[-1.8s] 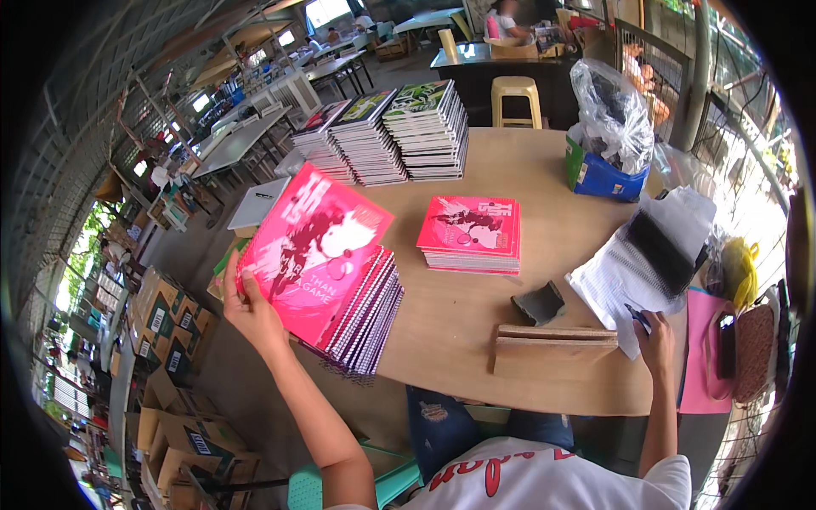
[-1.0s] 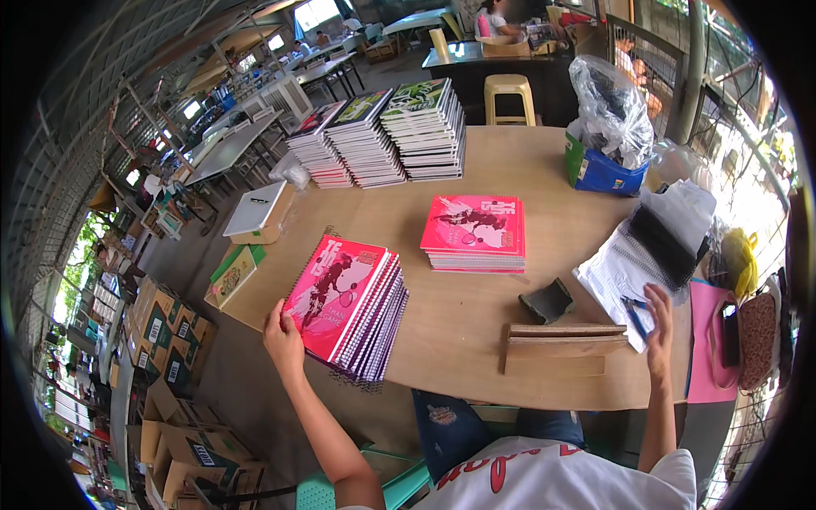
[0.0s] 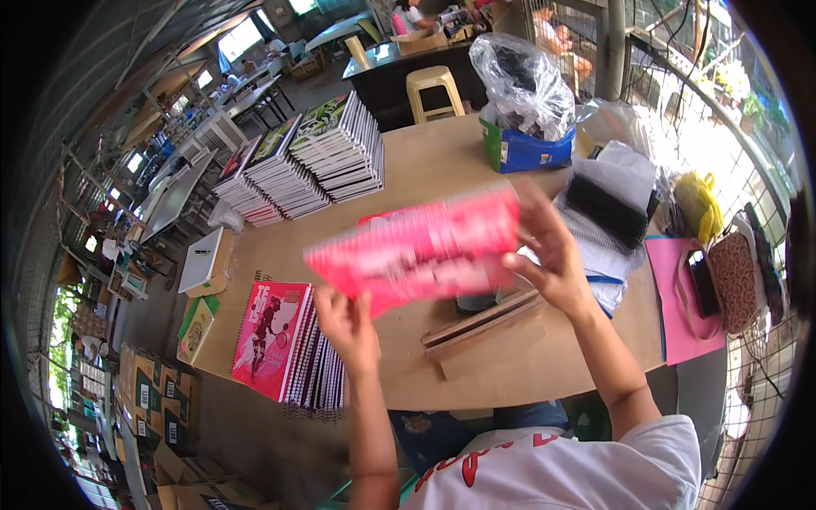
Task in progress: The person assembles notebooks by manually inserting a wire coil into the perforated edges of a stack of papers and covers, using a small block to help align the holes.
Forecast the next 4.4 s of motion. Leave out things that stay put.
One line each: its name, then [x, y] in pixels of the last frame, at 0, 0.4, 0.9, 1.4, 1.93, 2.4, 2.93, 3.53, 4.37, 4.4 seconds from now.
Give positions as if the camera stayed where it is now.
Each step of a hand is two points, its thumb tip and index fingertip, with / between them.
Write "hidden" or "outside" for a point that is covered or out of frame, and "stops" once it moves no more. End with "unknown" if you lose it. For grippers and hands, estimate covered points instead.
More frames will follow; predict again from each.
pink tennis notebook: [418, 249] [388, 342] [479, 317] [490, 320] [452, 323] [455, 322] [459, 323] [457, 326] stops
black wire coil: hidden hidden hidden hidden hidden hidden [599, 216] [569, 297] [564, 315] [564, 314]
left hand: [364, 292]/[341, 280] [366, 368]/[332, 355] [442, 351]/[417, 333] [511, 331]/[492, 288] [537, 308]/[523, 288] [534, 298]/[523, 302] [538, 305]/[523, 301] [516, 316]/[521, 307] [523, 325]/[527, 320] [524, 321]/[526, 318]
right hand: [502, 257]/[512, 203] [442, 315]/[436, 307] [559, 275]/[556, 249] [571, 255]/[568, 243] [542, 260]/[534, 245] [560, 251]/[551, 238] [593, 190]/[589, 189] [557, 303]/[544, 291] [552, 330]/[547, 323] [551, 328]/[546, 320]

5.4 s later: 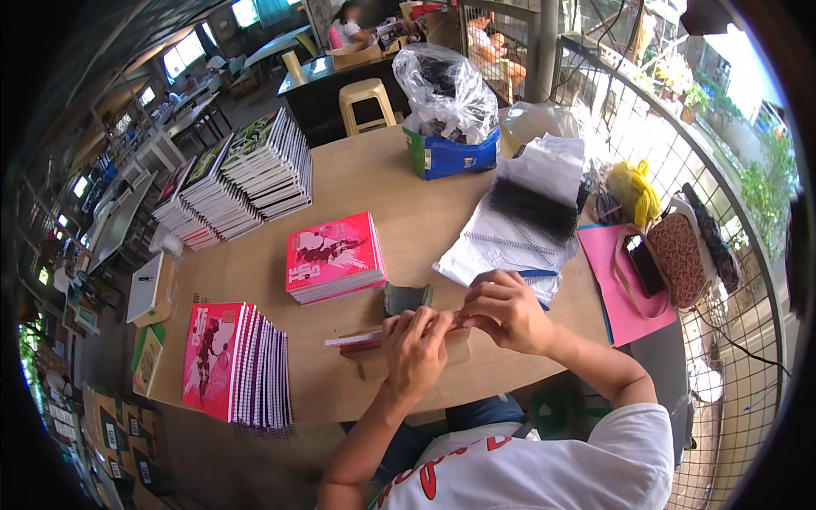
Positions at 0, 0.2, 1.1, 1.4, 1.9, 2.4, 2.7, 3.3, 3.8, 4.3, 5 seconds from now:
pink tennis notebook: [383, 338] [380, 344] [405, 330] [408, 331] [404, 329] [407, 328] [419, 328] [423, 324] [426, 324] [428, 324] [421, 327]
dark curved rubber pad: [408, 298] [408, 298] [464, 293] [467, 294] [437, 300] [434, 287] [425, 307] [411, 303] [388, 307] [380, 307] [401, 304]
black wire coil: [491, 319] [481, 329] [459, 318] [465, 317] [485, 305] [461, 313] [457, 322] [448, 314] [434, 318] [435, 318] [428, 318]
left hand: [444, 327]/[448, 319] [441, 339]/[445, 328] [432, 324]/[416, 319] [432, 327]/[413, 322] [434, 328]/[400, 297] [403, 335]/[363, 330] [414, 330]/[371, 324] [412, 331]/[361, 313] [365, 330]/[332, 312] [371, 329]/[324, 303] [369, 334]/[354, 322]
right hand: [467, 327]/[467, 311] [458, 339]/[455, 316] [477, 295]/[455, 284] [497, 280]/[460, 302] [450, 311]/[441, 300] [452, 283]/[429, 297] [443, 312]/[427, 309] [430, 294]/[411, 311] [410, 309]/[391, 317] [397, 315]/[384, 313] [519, 283]/[524, 258]

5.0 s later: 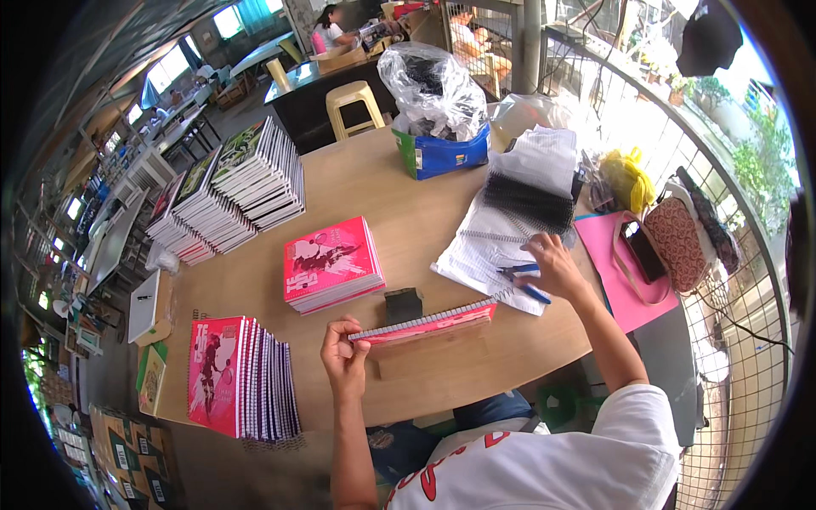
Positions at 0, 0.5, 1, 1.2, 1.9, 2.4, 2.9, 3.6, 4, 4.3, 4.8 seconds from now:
pink tennis notebook: [425, 328] [428, 325] [436, 328] [414, 331] [218, 363] stops
pink tennis notebook: [329, 258] [329, 258] [329, 258] [329, 258] [329, 258] [329, 258] [333, 258] [364, 266] [330, 334] [398, 334] [424, 323]
blue-handled pliers: [523, 278] [489, 253] [339, 303] [373, 328] [515, 258] [500, 291] stops
black wire coil: [431, 319] [435, 315] [477, 307] hidden hidden hidden hidden hidden hidden hidden hidden
left hand: [373, 338]/[357, 327] [377, 334]/[365, 325] [379, 332]/[372, 327] [387, 327]/[381, 321] [236, 296]/[230, 301] [271, 217]/[262, 211] [359, 268]/[382, 250] [280, 258]/[253, 244] [291, 341]/[274, 333] [349, 340]/[346, 326] [383, 347]/[335, 324]
right hand: [521, 278]/[524, 253] [487, 258]/[480, 227] [382, 321]/[375, 314] [409, 336]/[404, 318] [524, 268]/[521, 245] [504, 300]/[502, 276] [489, 287]/[488, 272] [428, 290]/[426, 241] [379, 322]/[372, 309] [473, 271]/[471, 245] [505, 258]/[489, 248]

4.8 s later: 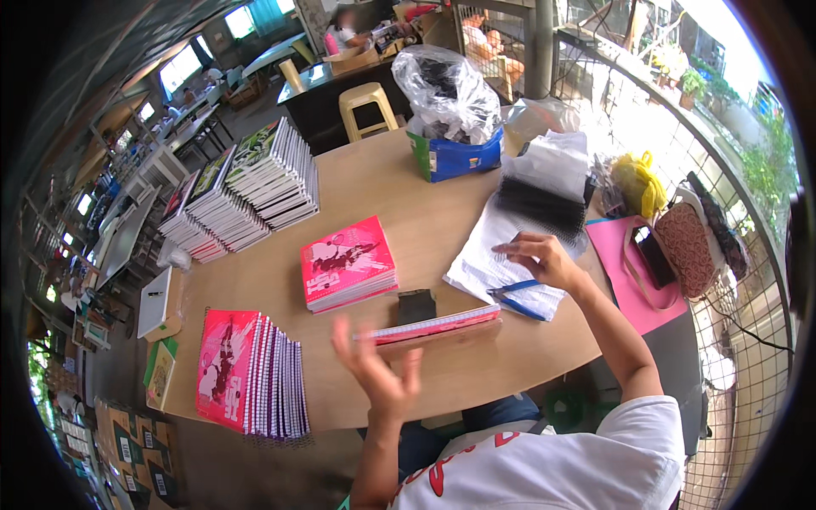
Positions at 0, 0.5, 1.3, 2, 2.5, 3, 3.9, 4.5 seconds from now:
pink tennis notebook: [433, 325] [427, 329] [424, 331] [422, 332] [418, 332] [417, 332] [428, 338] [431, 336]
dark curved rubber pad: [416, 306] [416, 306] [416, 306] [416, 306] [416, 306] [416, 306] [434, 287] [486, 304]
black wire coil: [516, 249] [525, 343] [525, 343] [532, 303] [531, 305] [541, 301] [527, 331] [540, 328]
left hand: [392, 349]/[345, 327] [469, 319]/[470, 311] [470, 321]/[467, 316] [473, 322]/[472, 318] [480, 321]/[476, 317] [477, 318]/[473, 314] [495, 340]/[480, 330] [473, 342]/[454, 324]
right hand: [513, 261]/[497, 251] [503, 292]/[509, 283] [530, 319]/[538, 297] [517, 306]/[503, 299] [508, 318]/[499, 310] [497, 323]/[492, 299] [451, 314]/[418, 295] [502, 320]/[482, 316]

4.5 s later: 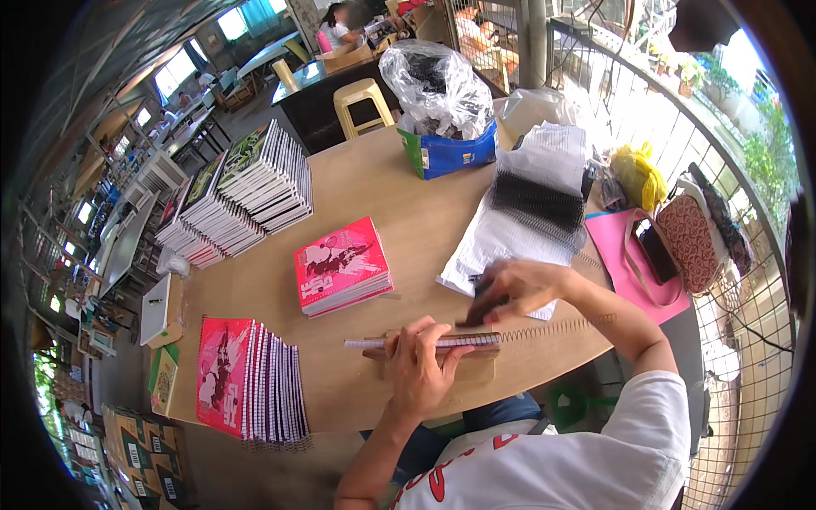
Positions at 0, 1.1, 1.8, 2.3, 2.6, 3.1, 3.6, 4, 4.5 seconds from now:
pink tennis notebook: [426, 342] [443, 339] [445, 339] [446, 338] [446, 335] [449, 336] stops
dark curved rubber pad: [482, 307] [495, 286] [479, 306] [466, 311] [442, 316] [426, 314] [410, 312] [399, 309] [399, 309]
blue-handled pliers: [504, 298] [504, 298] [504, 298] [504, 298] [504, 298] [504, 298] [504, 298] [482, 282] [386, 306]
black wire coil: [538, 331] [497, 329] [523, 330] [486, 333] [487, 326] [466, 329] [460, 332] stops
left hand: [469, 347]/[449, 330] [453, 343]/[399, 336] [433, 338]/[399, 333] [413, 337]/[389, 332] [404, 337]/[384, 330] [390, 340]/[374, 334] [389, 340]/[356, 321] [399, 345]/[376, 324] [400, 337]/[392, 329]
right hand: [498, 324]/[479, 318] [514, 288]/[490, 292] [489, 310]/[477, 305] [480, 306]/[450, 312] [453, 329]/[451, 313] [438, 320]/[443, 307] [417, 322]/[418, 320] [481, 292]/[478, 250] [428, 297]/[402, 266]

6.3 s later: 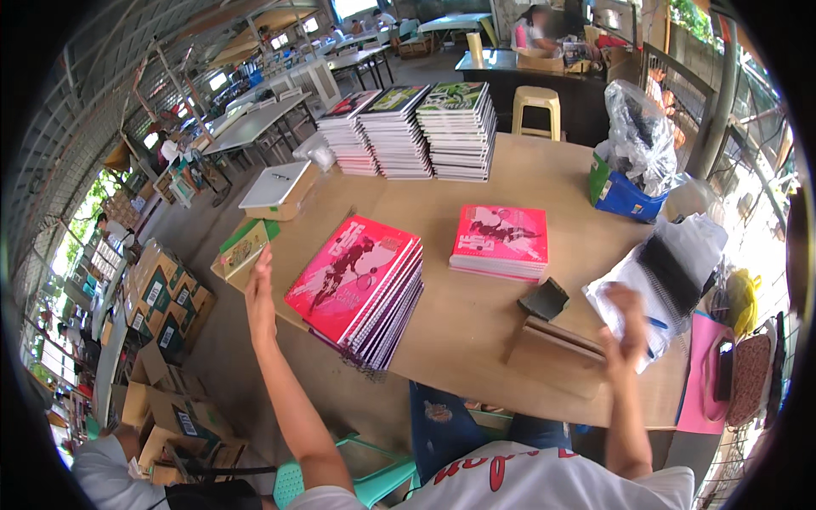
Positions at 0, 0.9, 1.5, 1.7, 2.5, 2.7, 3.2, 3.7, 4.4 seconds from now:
pink tennis notebook: [501, 235] [501, 235] [506, 231] [566, 237] [523, 327] [542, 329] [579, 330] [540, 331] [541, 332]
wooden slotted holder: [557, 353] [574, 355] [574, 342] stops
black wire coil: hidden hidden hidden hidden hidden [667, 285] [664, 286] [631, 339] [627, 353]
left hand: [279, 267]/[279, 253] [473, 321]/[482, 299] [532, 234]/[536, 226] [545, 200]/[534, 189] [472, 317]/[478, 301] [487, 318]/[498, 302] [581, 342]/[574, 298] [594, 345]/[599, 338] [592, 349]/[597, 347]
right hand: [591, 315]/[603, 282] [537, 354]/[540, 329] [556, 352]/[569, 305] [592, 302]/[642, 248] [600, 331]/[602, 316] [657, 295]/[661, 289] [661, 294]/[660, 287] [619, 343]/[617, 330] [612, 360]/[611, 350]

